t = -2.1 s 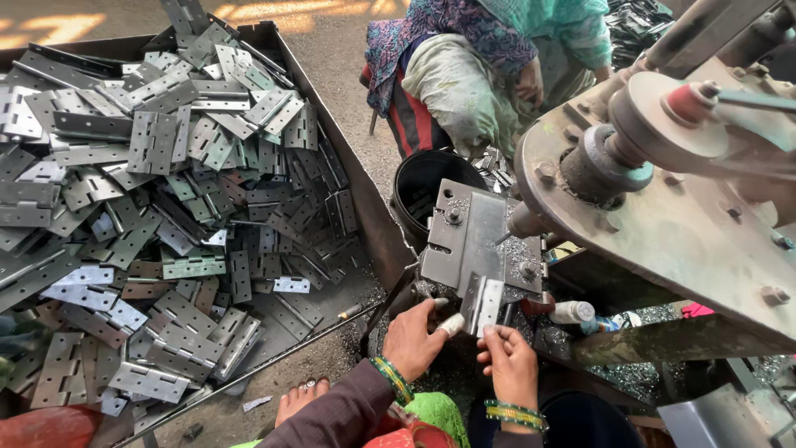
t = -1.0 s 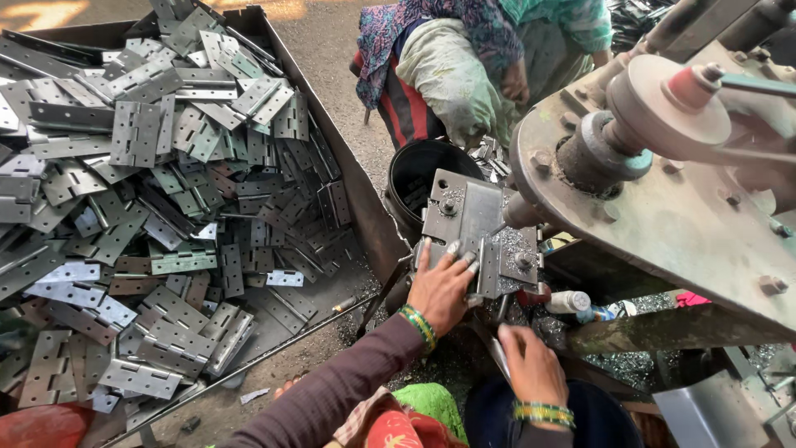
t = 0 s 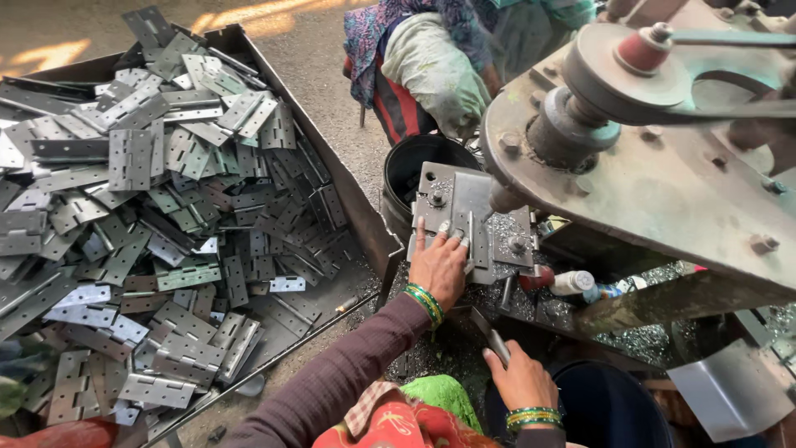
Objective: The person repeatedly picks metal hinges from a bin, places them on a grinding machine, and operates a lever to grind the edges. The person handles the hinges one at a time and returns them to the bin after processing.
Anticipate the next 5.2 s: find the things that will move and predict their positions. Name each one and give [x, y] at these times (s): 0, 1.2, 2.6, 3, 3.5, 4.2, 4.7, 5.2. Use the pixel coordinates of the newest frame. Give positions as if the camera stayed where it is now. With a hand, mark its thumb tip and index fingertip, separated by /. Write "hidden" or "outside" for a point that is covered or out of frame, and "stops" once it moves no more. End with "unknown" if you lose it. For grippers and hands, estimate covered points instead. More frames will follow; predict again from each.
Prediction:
steel butt hinge: [470, 239] [471, 210] [481, 252] [470, 250] [474, 243] [470, 242] [472, 228] [474, 229]
metal lever handle: [496, 343] [497, 348] [498, 352] [499, 349] [490, 356] stops
left hand: [459, 265]/[459, 246] [463, 229]/[463, 218] [491, 271]/[482, 247] [471, 273]/[462, 235] [474, 267]/[465, 228] [473, 272]/[463, 234] [471, 255]/[463, 226] [468, 259]/[467, 229]
right hand: [490, 355]/[507, 363] [489, 361]/[506, 374] [491, 360]/[507, 375] [487, 356]/[503, 369] [482, 362]/[500, 386] [477, 361]/[488, 367] [480, 361]/[498, 385] [486, 362]/[505, 383]

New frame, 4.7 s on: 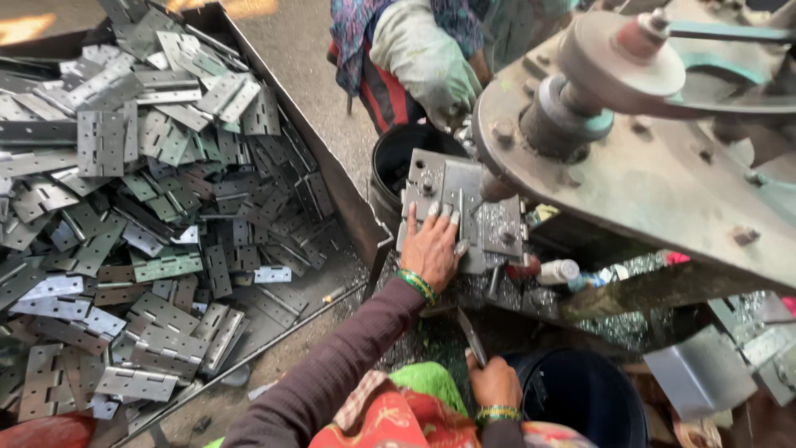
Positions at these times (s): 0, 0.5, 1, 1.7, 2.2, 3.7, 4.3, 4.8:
steel butt hinge: [460, 218] [463, 219] [462, 220] [460, 213] [459, 207] [463, 191] [440, 204] hidden
left hand: [459, 245]/[451, 215] [456, 249]/[455, 218] [452, 254]/[450, 231] [452, 239]/[450, 217] [446, 232]/[449, 223] [449, 223]/[454, 217] [464, 236]/[458, 204] [256, 334]/[238, 302]
right hand: [467, 350]/[484, 372] [473, 350]/[491, 370] [479, 350]/[492, 361] [469, 354]/[485, 368] [481, 347]/[495, 360] [461, 357]/[467, 371] [475, 357]/[489, 367] unknown

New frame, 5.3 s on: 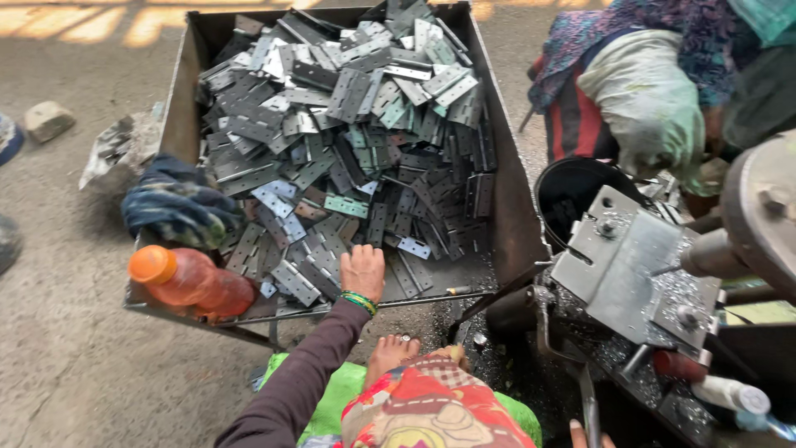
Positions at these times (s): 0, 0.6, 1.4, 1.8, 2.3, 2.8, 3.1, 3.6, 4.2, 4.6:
steel butt hinge: hidden hidden [368, 266] [405, 245] [574, 287] [617, 301] [619, 291] [619, 287] [626, 278] [628, 263]
metal lever handle: [591, 417] [587, 418] [591, 422] [586, 421] [581, 419] [579, 417] [604, 407] stops
left hand: [379, 272]/[375, 258] [376, 270]/[378, 252] [372, 267]/[367, 249] [395, 255]/[399, 240] [551, 299]/[558, 286] [589, 327]/[602, 294] [610, 330]/[603, 283] [603, 316]/[613, 274] [599, 302]/[612, 268] [605, 284]/[620, 254]
right hand: [573, 413]/[582, 428] [570, 414]/[578, 432] [573, 422]/[582, 442] [571, 427]/[579, 441] [567, 422]/[575, 437] [563, 423]/[574, 436] [595, 414]/[608, 436] [588, 411]/[595, 440] stops

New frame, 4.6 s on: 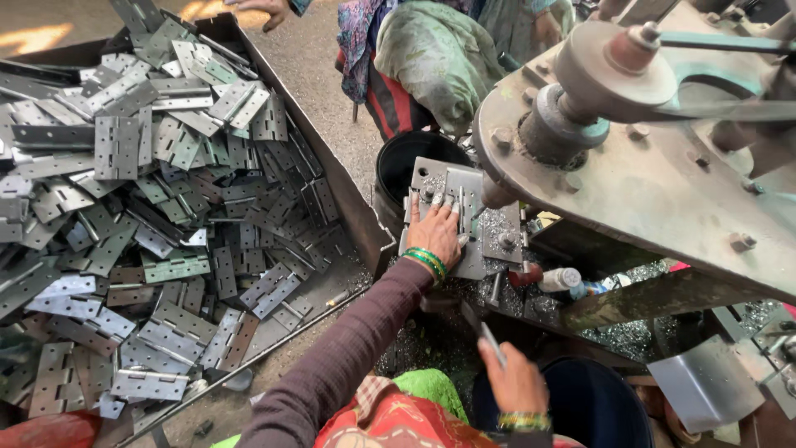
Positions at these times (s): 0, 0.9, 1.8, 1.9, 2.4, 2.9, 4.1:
steel butt hinge: [459, 214] [465, 204] [466, 248] [466, 269] [469, 245] [467, 245] [461, 236]
left hand: [454, 236]/[455, 207] [462, 225]/[459, 200] [468, 295]/[457, 250] [454, 289]/[459, 263] [477, 261]/[466, 237] [475, 278]/[460, 233] [465, 264]/[455, 228]
right hand: [482, 343]/[496, 365] [490, 337]/[504, 360] [489, 332]/[503, 350] [488, 331]/[502, 348] [484, 334]/[499, 350] [486, 337]/[499, 348] [473, 356]/[480, 371]

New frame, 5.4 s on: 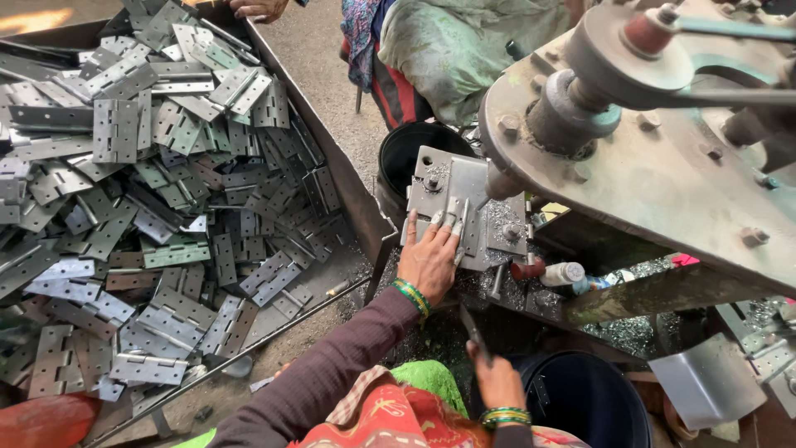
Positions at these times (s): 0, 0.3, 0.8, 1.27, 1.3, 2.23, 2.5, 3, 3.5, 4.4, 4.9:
steel butt hinge: [461, 227] [465, 214] [462, 204] [467, 200] [467, 199] [451, 205] hidden hidden hidden hidden hidden
steel butt hinge: [269, 277] [269, 277] [269, 277] [269, 277] [269, 277] [269, 277] [269, 277] [278, 273] [331, 259] [461, 240] [460, 228]
metal lever handle: [476, 339] [474, 342] [487, 335] [482, 341] [486, 338] [489, 340] [493, 336] [490, 335] [482, 341] [491, 331] [475, 343]
left hand: [451, 257]/[452, 224] [460, 245]/[456, 220] [458, 231]/[456, 207] [457, 225]/[458, 207] [457, 223]/[458, 206] [469, 228]/[464, 197] [418, 296]/[427, 275] [279, 277]/[271, 248] [331, 270]/[323, 256] [466, 274]/[454, 235] [461, 254]/[455, 212]
right hand: [477, 343]/[481, 362] [471, 343]/[478, 357] [481, 341]/[494, 367] [473, 348]/[490, 367] [477, 349]/[495, 368] [481, 350]/[493, 358] [482, 339]/[494, 347] [479, 342]/[491, 355] [473, 352]/[485, 362] [483, 343]/[497, 354] [465, 353]/[473, 367]

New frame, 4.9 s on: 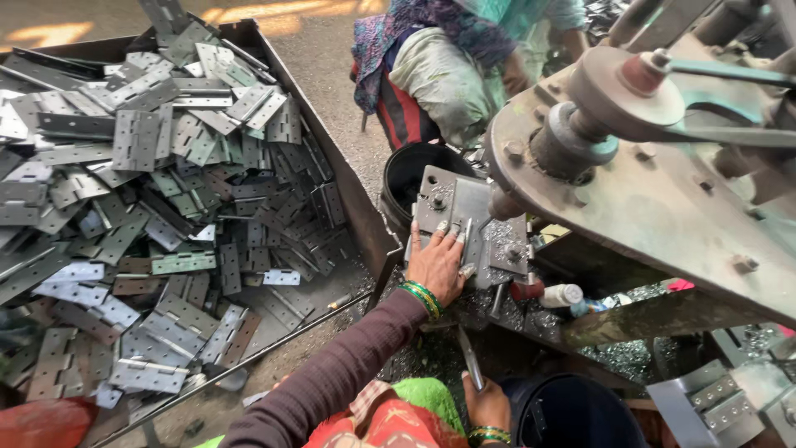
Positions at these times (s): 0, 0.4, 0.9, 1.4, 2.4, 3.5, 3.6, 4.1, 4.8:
steel butt hinge: [463, 246] [464, 247] [467, 239] [467, 231] [470, 211] [468, 245] [467, 268] [471, 234] [463, 252]
metal lever handle: [473, 362] [481, 356] [485, 357] [487, 357] [476, 364] [484, 362] [483, 362] [474, 362] [492, 353]
left hand: [462, 272]/[458, 231] [456, 277]/[457, 243] [459, 263]/[460, 236] [458, 253]/[459, 231] [465, 233]/[468, 217] [467, 283]/[454, 237] [461, 301]/[459, 261] [475, 248]/[464, 237] [464, 282]/[456, 244]
right hand: [462, 372]/[470, 387] [472, 371]/[485, 390] [477, 370]/[489, 392] [477, 370]/[490, 389] [469, 372]/[482, 392] [475, 369]/[487, 388] [473, 369]/[485, 384] [466, 372]/[475, 390] [482, 359]/[498, 381]

